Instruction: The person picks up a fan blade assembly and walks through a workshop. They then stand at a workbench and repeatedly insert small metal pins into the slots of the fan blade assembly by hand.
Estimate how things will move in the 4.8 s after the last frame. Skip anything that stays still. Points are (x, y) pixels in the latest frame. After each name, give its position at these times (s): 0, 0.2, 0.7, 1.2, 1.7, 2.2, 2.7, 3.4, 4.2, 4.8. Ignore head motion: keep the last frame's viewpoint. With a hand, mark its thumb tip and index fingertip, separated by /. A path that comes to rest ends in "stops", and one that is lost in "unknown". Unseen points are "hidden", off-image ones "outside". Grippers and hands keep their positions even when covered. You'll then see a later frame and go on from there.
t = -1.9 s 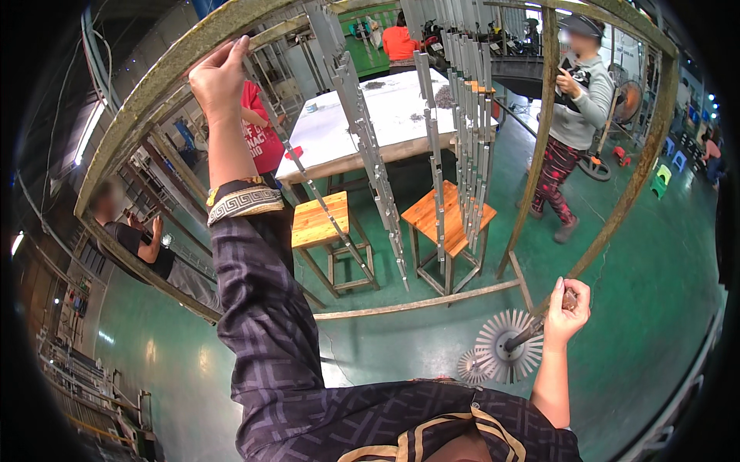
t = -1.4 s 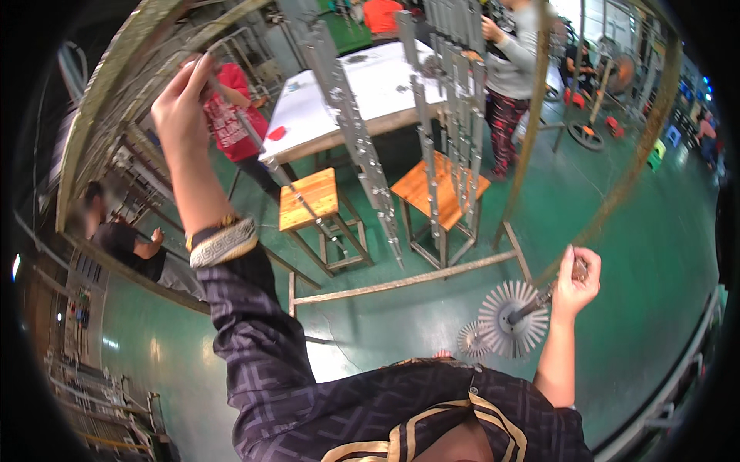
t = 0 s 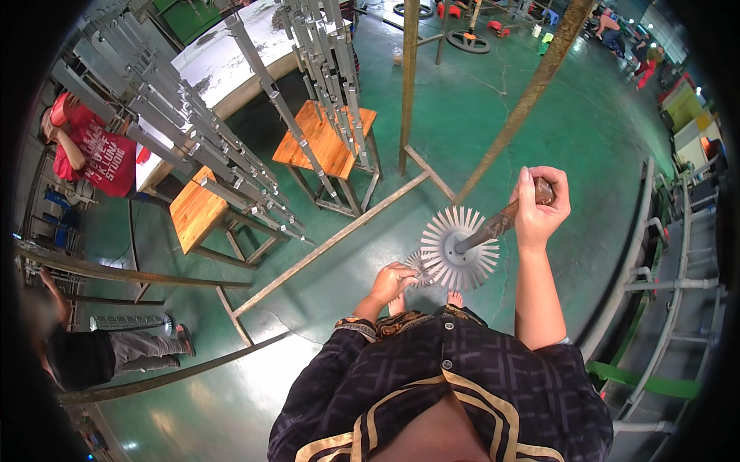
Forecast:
metal pole rack with spoked discs: (461, 247) (464, 247) (486, 251) (472, 255) (480, 260) (501, 258) (500, 256) (486, 248) (473, 243) (471, 244)
thin metal strip with clips: hidden hidden hidden hidden hidden (144, 123) (142, 152) (330, 244) (427, 279) (429, 279)
left hand: (417, 281)/(415, 273) (421, 283)/(420, 275) (417, 276)/(418, 267) (235, 209)/(239, 207) unknown

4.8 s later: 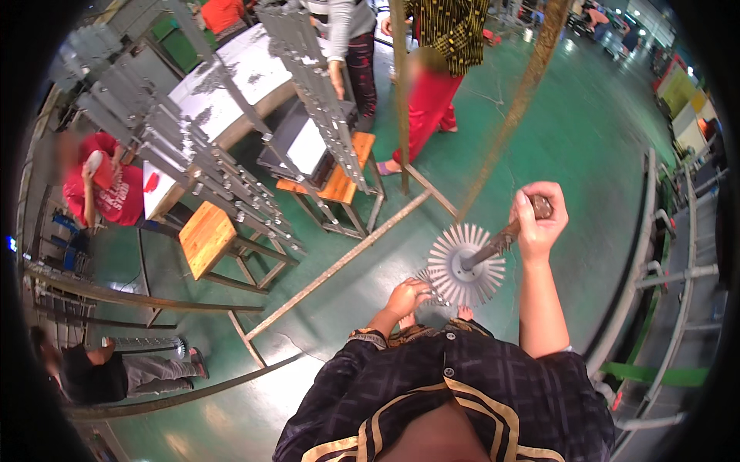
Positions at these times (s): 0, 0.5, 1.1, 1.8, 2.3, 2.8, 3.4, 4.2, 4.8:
metal pole rack with spoked discs: (467, 263) (468, 275) (478, 276) (502, 275) (498, 271) (485, 264) (477, 259) (482, 259) (494, 262)
thin metal strip with clips: hidden hidden hidden (158, 170) (164, 221) (336, 288) (430, 298) (442, 297) hidden
left hand: (429, 296)/(429, 289) (171, 211)/(174, 205) unknown

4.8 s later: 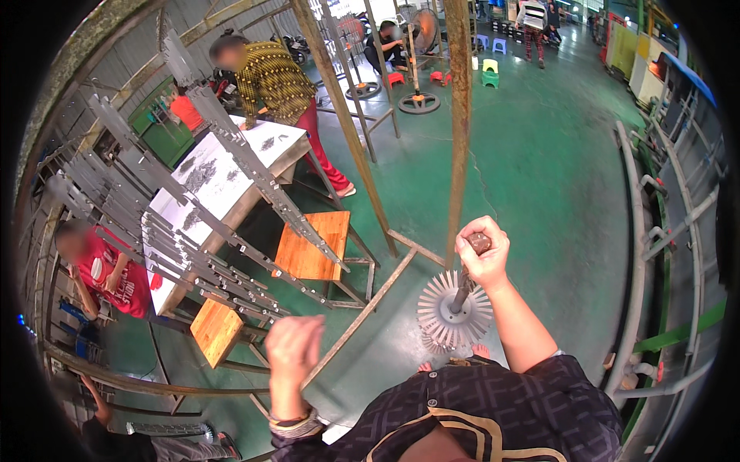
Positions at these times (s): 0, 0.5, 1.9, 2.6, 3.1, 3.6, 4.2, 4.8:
metal pole rack with spoked discs: (456, 307) (447, 319) (463, 309) (450, 309) (446, 311) (446, 313) stops
thin metal strip with clips: hidden hidden (236, 341) (394, 340) (441, 348) (443, 350) hidden hidden
left hand: (316, 328)/(318, 323) (65, 252)/(57, 245) (150, 306)/(152, 299) (386, 339)/(381, 334) (430, 349)/(427, 344) (436, 347)/(431, 343) (270, 303)/(267, 302) (67, 167)/(58, 184)
right hand: (460, 240)/(467, 239) (466, 238)/(472, 238) (455, 234)/(467, 237) (464, 234)/(472, 230) (467, 239)/(476, 236) stops

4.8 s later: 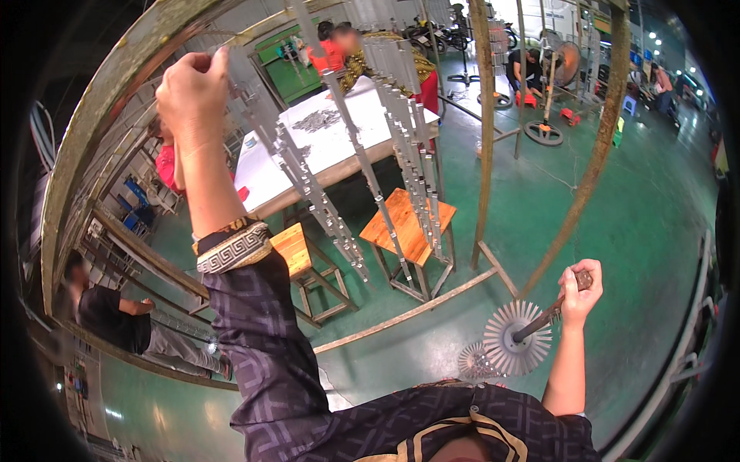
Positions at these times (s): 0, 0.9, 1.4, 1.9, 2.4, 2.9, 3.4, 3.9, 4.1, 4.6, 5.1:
metal pole rack with spoked discs: (518, 336) (533, 337) (531, 332) (525, 330) (523, 324) (517, 321) (514, 320) (507, 323) (503, 324) (507, 329) (510, 336)
thin metal strip with clips: (287, 173) (303, 243) (414, 318) (448, 329) (476, 360) (480, 366) (484, 363) (485, 364) (485, 362) hidden hidden
left hand: (224, 49)/(202, 61) (198, 140)/(206, 135) (384, 288)/(384, 281) (438, 319)/(437, 314) (466, 351)/(466, 344) (472, 362)/(472, 356) (474, 358)/(474, 351) (477, 360)/(477, 354) (476, 359)/(478, 353) (439, 339)/(441, 335) (232, 79)/(217, 80)

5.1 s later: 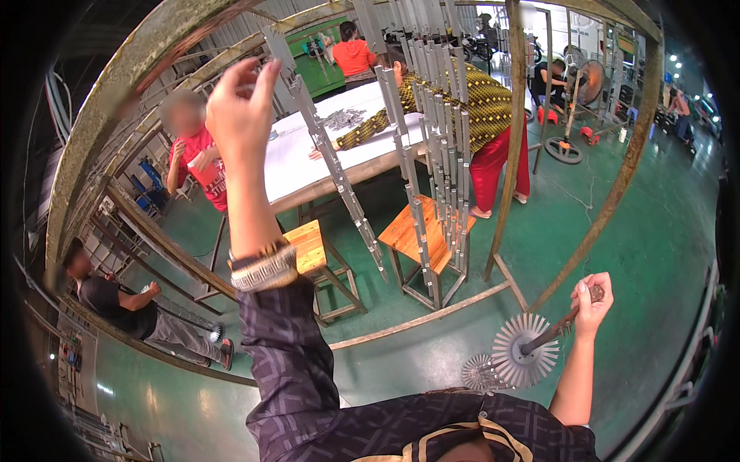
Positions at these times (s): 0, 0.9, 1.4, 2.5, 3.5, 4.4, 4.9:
metal pole rack with spoked discs: (525, 349) (530, 352) (532, 350) (522, 348) (531, 338) (524, 331) (513, 329)
thin metal strip with clips: hidden (330, 168) (316, 169) (421, 332) (462, 341) (489, 372) (488, 371)
left hand: (275, 67)/(257, 66) (277, 30)/(256, 39) (252, 32)/(250, 39) (418, 313)/(416, 310) (471, 339)/(468, 334) (481, 364)/(481, 358) (480, 360)/(481, 354)

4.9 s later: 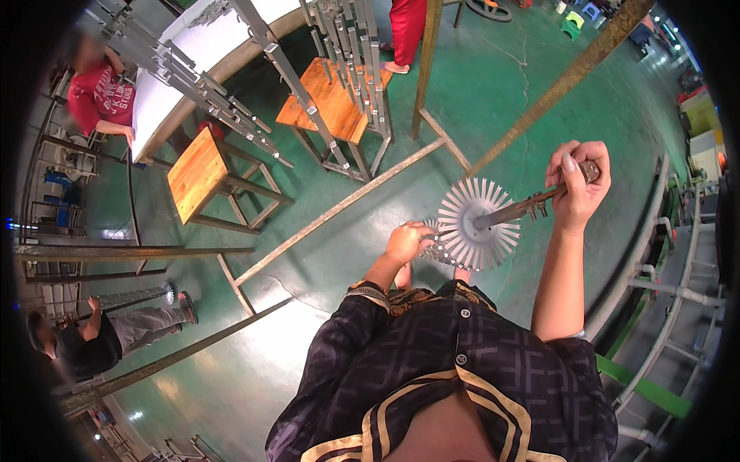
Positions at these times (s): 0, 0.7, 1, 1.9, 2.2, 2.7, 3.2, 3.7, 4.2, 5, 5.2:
metal pole rack with spoked discs: (480, 223) (495, 241) (503, 244) (516, 248) (512, 247) (508, 246) (514, 238) (513, 233) (517, 235) (520, 246) (516, 248)
thin metal strip with clips: hidden hidden (126, 60) (140, 94) (190, 167) (376, 238) (414, 231) (441, 256) (445, 257) hidden hidden
right hand: (565, 157)/(576, 161) (557, 157)/(567, 164) (559, 164)/(570, 172) (556, 170)/(569, 176) (556, 172)/(567, 176) (559, 182)/(570, 182) (561, 180)/(571, 180) (563, 176)/(574, 176) (565, 176)/(572, 172) (555, 172)/(566, 170) (558, 173)/(568, 172)

